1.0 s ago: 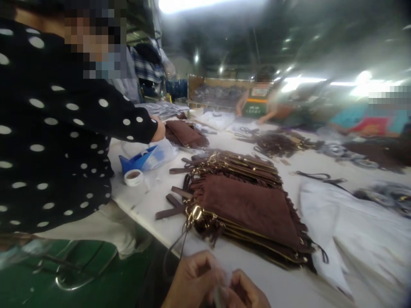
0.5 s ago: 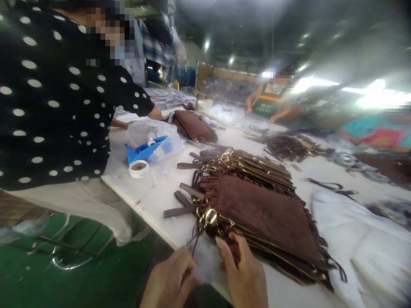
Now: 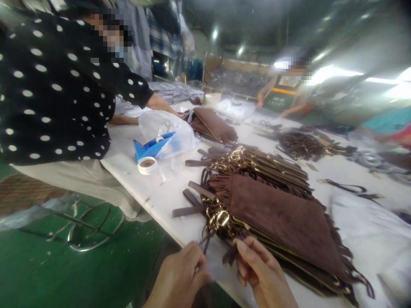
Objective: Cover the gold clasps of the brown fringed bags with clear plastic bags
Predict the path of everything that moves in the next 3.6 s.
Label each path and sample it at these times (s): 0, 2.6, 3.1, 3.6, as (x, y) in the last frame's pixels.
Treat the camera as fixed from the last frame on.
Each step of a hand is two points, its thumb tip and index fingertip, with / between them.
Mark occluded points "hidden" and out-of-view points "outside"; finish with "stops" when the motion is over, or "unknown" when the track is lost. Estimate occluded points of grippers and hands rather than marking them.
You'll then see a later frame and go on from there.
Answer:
small clear plastic bag: (215, 269) (250, 260) (246, 250) (253, 252)
brown zipper pull tab: (231, 254) (253, 253) (247, 243) (255, 246)
left hand: (202, 270)/(202, 274) (246, 241)/(242, 261) (240, 234)/(236, 250) (257, 233)/(250, 250)

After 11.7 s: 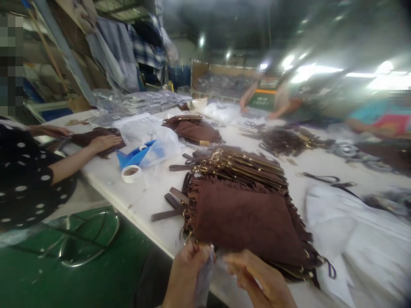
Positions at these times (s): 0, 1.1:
small clear plastic bag: (205, 274) (206, 265)
right hand: (238, 272)/(224, 266) (214, 253)/(204, 257)

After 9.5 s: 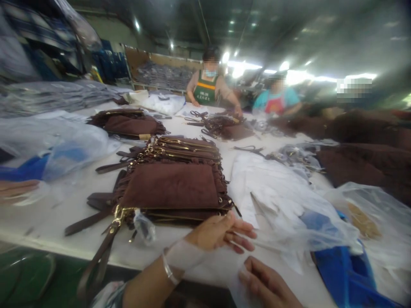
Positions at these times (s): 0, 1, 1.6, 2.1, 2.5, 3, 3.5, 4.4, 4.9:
long clear plastic bag: hidden outside outside outside outside outside outside (35, 301) (21, 305)
brown wrist strap with gold clasp: (101, 259) (101, 259) (101, 259) (102, 257) (84, 261) (75, 276) (80, 272) (85, 258) (82, 260)
left hand: (233, 212)/(252, 231) outside outside outside outside outside (49, 304)/outside (32, 294)/(46, 302) (15, 297)/(30, 302)

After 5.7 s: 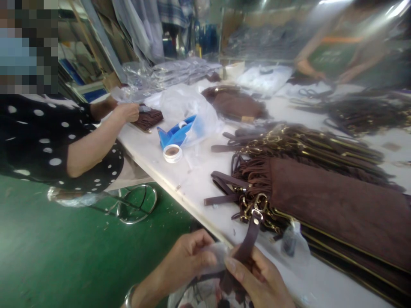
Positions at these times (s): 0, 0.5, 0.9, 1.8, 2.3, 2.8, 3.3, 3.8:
long clear plastic bag: (213, 258) (208, 266) (211, 262) (205, 280) (204, 303) (204, 293) (210, 282) (215, 282)
brown wrist strap with gold clasp: (244, 250) (247, 247) (248, 246) (254, 264) (244, 274) (256, 271) (258, 272) (258, 265)
left hand: (217, 260)/(213, 256) (195, 277)/(186, 277) (201, 261)/(197, 273) (201, 270)/(196, 275) (199, 291)/(196, 295) (199, 283)/(196, 290) (202, 269)/(198, 278) (204, 269)/(201, 278)
right hand: (229, 257)/(231, 263) (235, 254)/(236, 260) (235, 253)/(239, 261) (246, 272)/(245, 269) (236, 273)/(239, 283) (246, 273)/(243, 272) (233, 279)/(229, 280) (233, 275)/(238, 294)

